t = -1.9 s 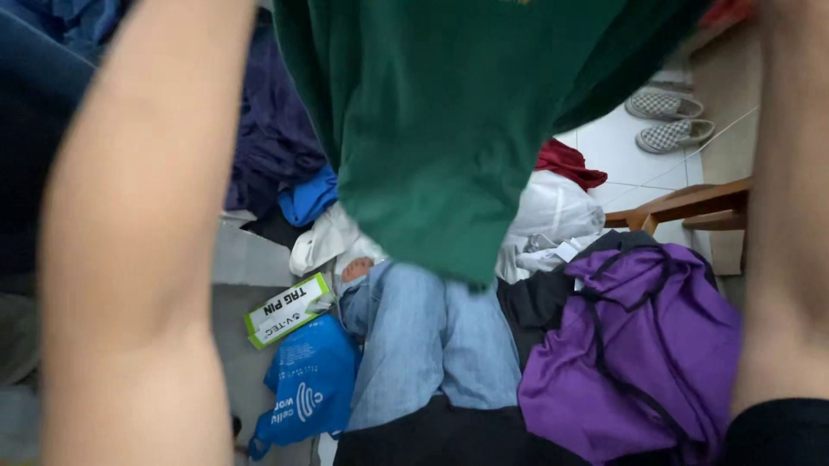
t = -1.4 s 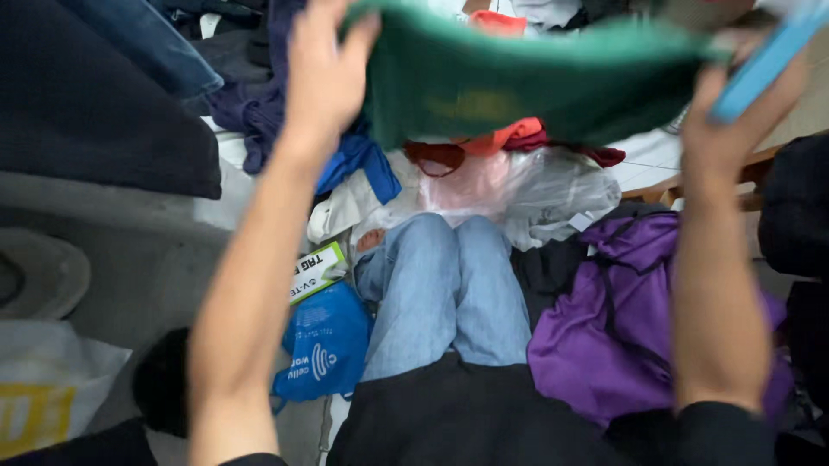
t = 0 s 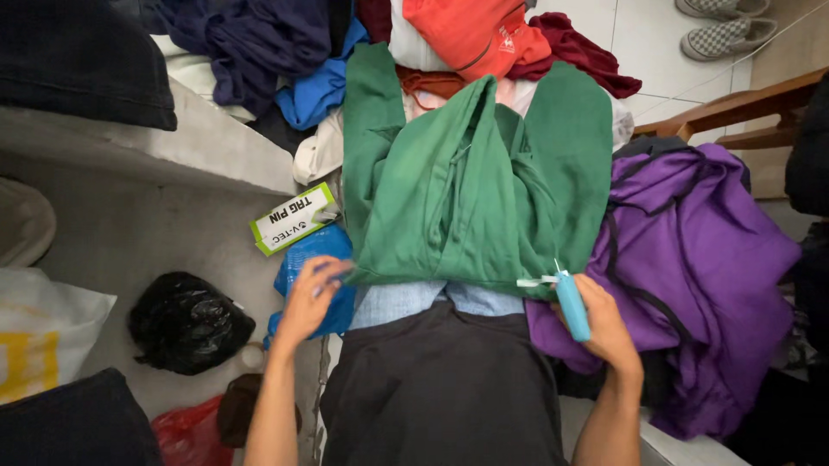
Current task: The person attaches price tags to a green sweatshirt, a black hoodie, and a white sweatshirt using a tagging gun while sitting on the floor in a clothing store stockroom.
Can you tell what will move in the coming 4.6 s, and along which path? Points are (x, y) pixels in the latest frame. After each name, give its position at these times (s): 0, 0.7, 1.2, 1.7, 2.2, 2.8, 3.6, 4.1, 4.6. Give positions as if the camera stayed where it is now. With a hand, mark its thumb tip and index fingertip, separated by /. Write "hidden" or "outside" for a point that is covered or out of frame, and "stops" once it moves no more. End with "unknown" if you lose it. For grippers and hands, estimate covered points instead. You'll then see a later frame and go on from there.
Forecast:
green hooded sweatshirt: (473, 194) (468, 177) (466, 180) (472, 191) (472, 181) stops
blue tagging gun: (571, 304) (480, 211) (519, 261) (526, 275) (559, 284) (504, 275) (486, 279) (512, 263) (502, 276)
stack of white price tags: hidden hidden hidden hidden (388, 279) (421, 256) (432, 257) (435, 266) (444, 263)
left hand: (333, 277)/(345, 264) (440, 233)/(426, 204) (412, 272)/(432, 245) (430, 300)/(434, 268) (373, 244)/(411, 230) (439, 244)/(426, 197) (429, 244)/(449, 214) (454, 256)/(450, 217) (458, 247)/(452, 215)
right hand: (559, 310)/(561, 288) (450, 225)/(496, 214) (501, 266)/(523, 258) (503, 294)/(528, 278) (514, 278)/(537, 280) (472, 280)/(470, 277) (444, 278)/(453, 260) (472, 247)/(480, 244) (468, 259)/(479, 253)

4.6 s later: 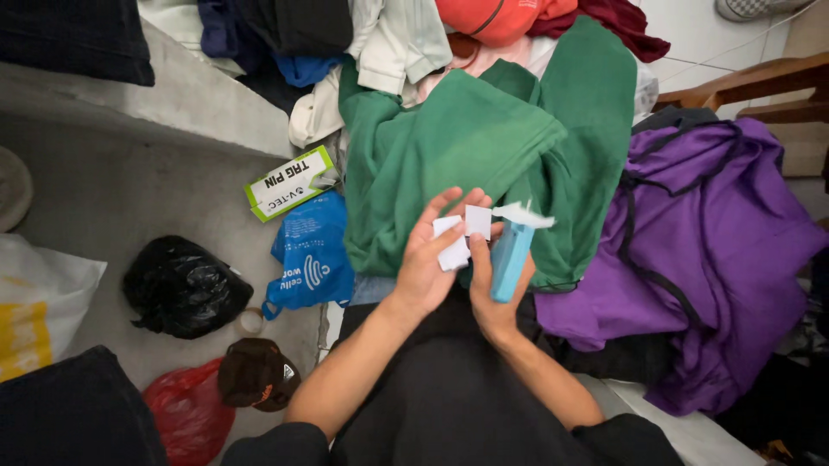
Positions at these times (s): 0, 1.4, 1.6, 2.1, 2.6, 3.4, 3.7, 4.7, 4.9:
blue tagging gun: (509, 256) (498, 251) (493, 254) (494, 252) (494, 252) (496, 253) (504, 252) (524, 270) (522, 268)
stack of white price tags: (449, 242) (421, 227) (423, 230) (423, 232) (423, 230) (428, 244) hidden hidden hidden
single white price tag: (478, 221) (453, 202) (462, 208) (463, 208) (462, 207) (473, 217) (483, 221) (508, 234) (505, 232)
left hand: (466, 226)/(460, 190) (450, 207)/(444, 199) (458, 213)/(453, 205) (459, 216)/(454, 210) (457, 215)/(452, 209) (465, 225)/(468, 216) (469, 235)/(473, 221) (453, 244)/(447, 245) (448, 236)/(460, 234)
right hand: (474, 237)/(487, 231) (516, 237)/(467, 256) (510, 237)/(463, 259) (507, 233)/(464, 256) (508, 232)/(464, 256) (513, 235)/(463, 211) (527, 232)/(472, 219) (548, 246)/(497, 232) (545, 243)/(495, 229)

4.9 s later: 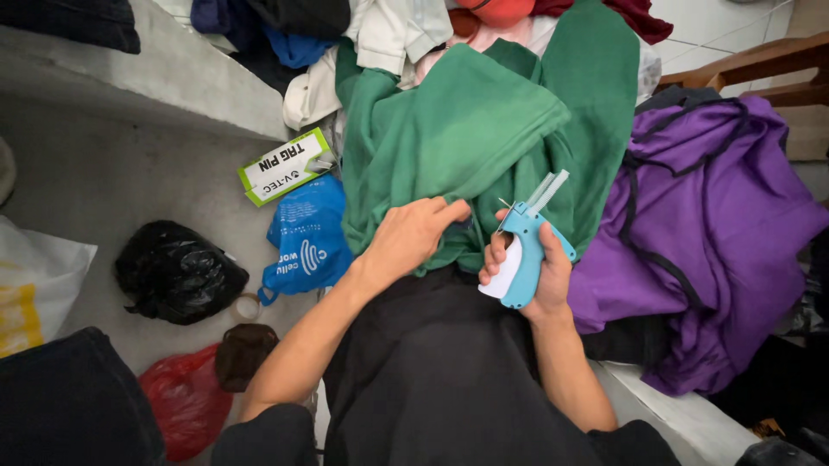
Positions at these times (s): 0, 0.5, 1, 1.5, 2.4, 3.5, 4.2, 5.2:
blue tagging gun: (523, 251) (522, 251) (521, 249) (523, 248) (505, 263) (510, 264) (508, 261) (506, 248)
stack of white price tags: hidden hidden hidden hidden (436, 238) (437, 254) (438, 259) (432, 253)
single white price tag: (506, 215) (504, 215) (503, 215) (505, 214) (477, 232) (481, 234) (481, 235) (474, 223)
left hand: (449, 219)/(460, 217) (456, 242)/(450, 241) (445, 240)/(444, 245) (463, 227)/(466, 225) (471, 218)/(471, 215) (473, 233)/(477, 226) (472, 237)/(479, 229) (466, 229)/(472, 220)
right hand: (548, 226)/(496, 212) (545, 224)/(494, 210) (545, 223)/(493, 210) (548, 224)/(496, 211) (514, 238)/(470, 265) (524, 236)/(481, 277) (518, 235)/(476, 273) (504, 217)/(483, 256)

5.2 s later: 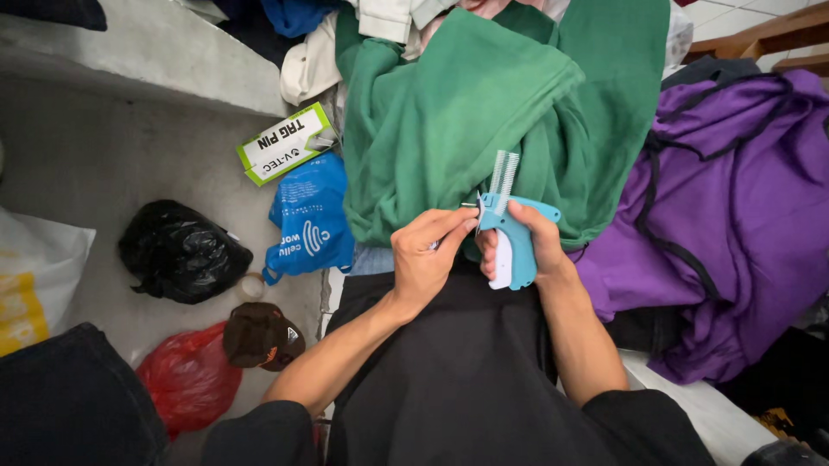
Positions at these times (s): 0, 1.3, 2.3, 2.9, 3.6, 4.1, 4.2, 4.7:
stack of white price tags: (434, 245) (430, 241) (427, 227) (424, 225) stops
single white price tag: (479, 211) (476, 209) (472, 211) (470, 211) (459, 204) (462, 204) stops
left hand: (471, 219)/(477, 210) (470, 218)/(474, 207) (456, 204)/(459, 201) (454, 204)/(457, 201) (442, 201)/(448, 197) stops
right hand: (512, 204)/(489, 244) (508, 200)/(483, 241) (515, 200)/(477, 238) (518, 205)/(480, 244) (549, 205)/(502, 246) (564, 203)/(511, 244) (565, 203)/(513, 243) (574, 200)/(515, 239)

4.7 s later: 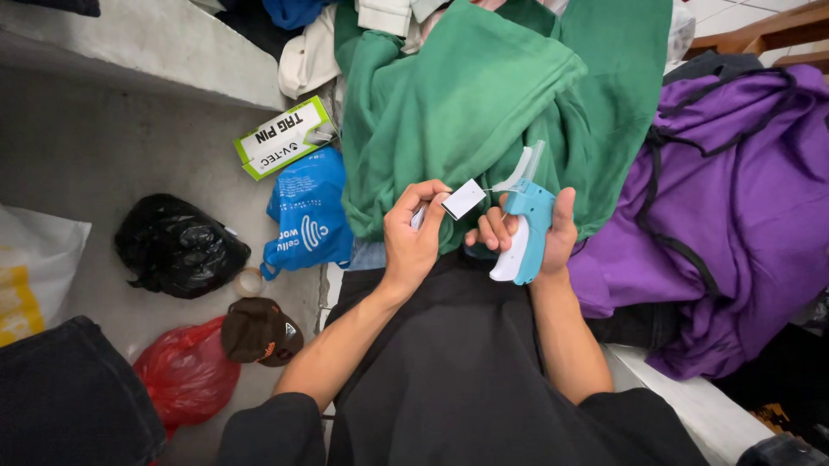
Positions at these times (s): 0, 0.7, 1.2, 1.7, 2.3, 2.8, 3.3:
green hooded sweatshirt: (497, 114) (498, 114) (500, 119) (499, 123) (503, 135) (511, 65) outside
blue tagging gun: (528, 229) (559, 220) (639, 220) (563, 229) (588, 221) outside outside
single white price tag: (465, 198) (463, 200) (477, 228) (477, 228) hidden hidden hidden
left hand: (446, 194)/(450, 193) (447, 196)/(448, 193) (391, 222)/(367, 175) (375, 244)/(368, 209) (355, 226)/(344, 202) (309, 24)/(301, 11) outside
right hand: (575, 193)/(515, 232) (608, 189)/(557, 221) (577, 220)/(589, 207) (535, 246)/(550, 227) (562, 226)/(573, 228) (732, 79)/(742, 66) outside

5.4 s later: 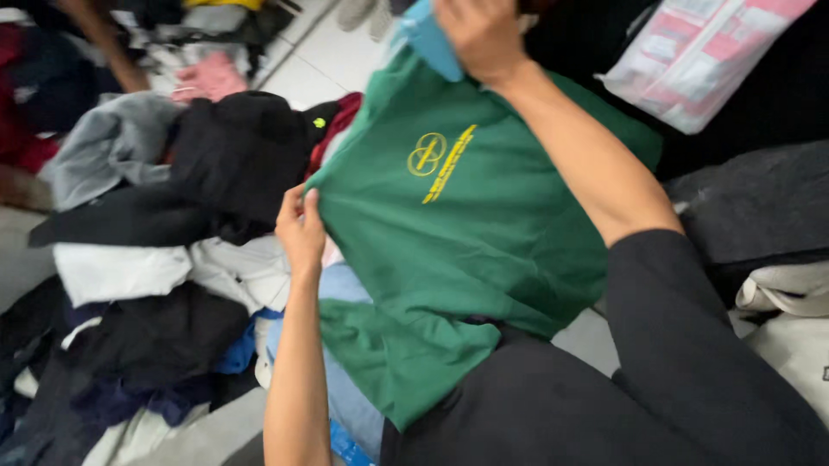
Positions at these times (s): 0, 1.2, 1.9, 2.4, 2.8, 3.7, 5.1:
green hooded sweatshirt: (466, 214) (476, 225) (458, 226) (444, 207) (428, 187) (535, 151) (535, 151)
blue tagging gun: (427, 39) (435, 82) (328, 198) (277, 227) (224, 153) (226, 168) (345, 265)
stack of white price tags: hidden hidden hidden hidden hidden (269, 297) outside
black hoodie: (240, 155) (240, 155) (240, 155) (240, 155) (240, 155) (227, 158) (368, 357)
left hand: (312, 193)/(312, 187) (373, 210)/(361, 210) (285, 292)/(288, 290) (390, 369)/(386, 371) (363, 277)/(360, 268) (270, 278)/(268, 273) (258, 448)/(260, 447)
right hand: (437, 15)/(433, 11) (435, 61)/(442, 66) (329, 194)/(332, 190) (273, 240)/(279, 227) (218, 174)/(237, 169) (224, 188)/(230, 172) (339, 291)/(351, 277)

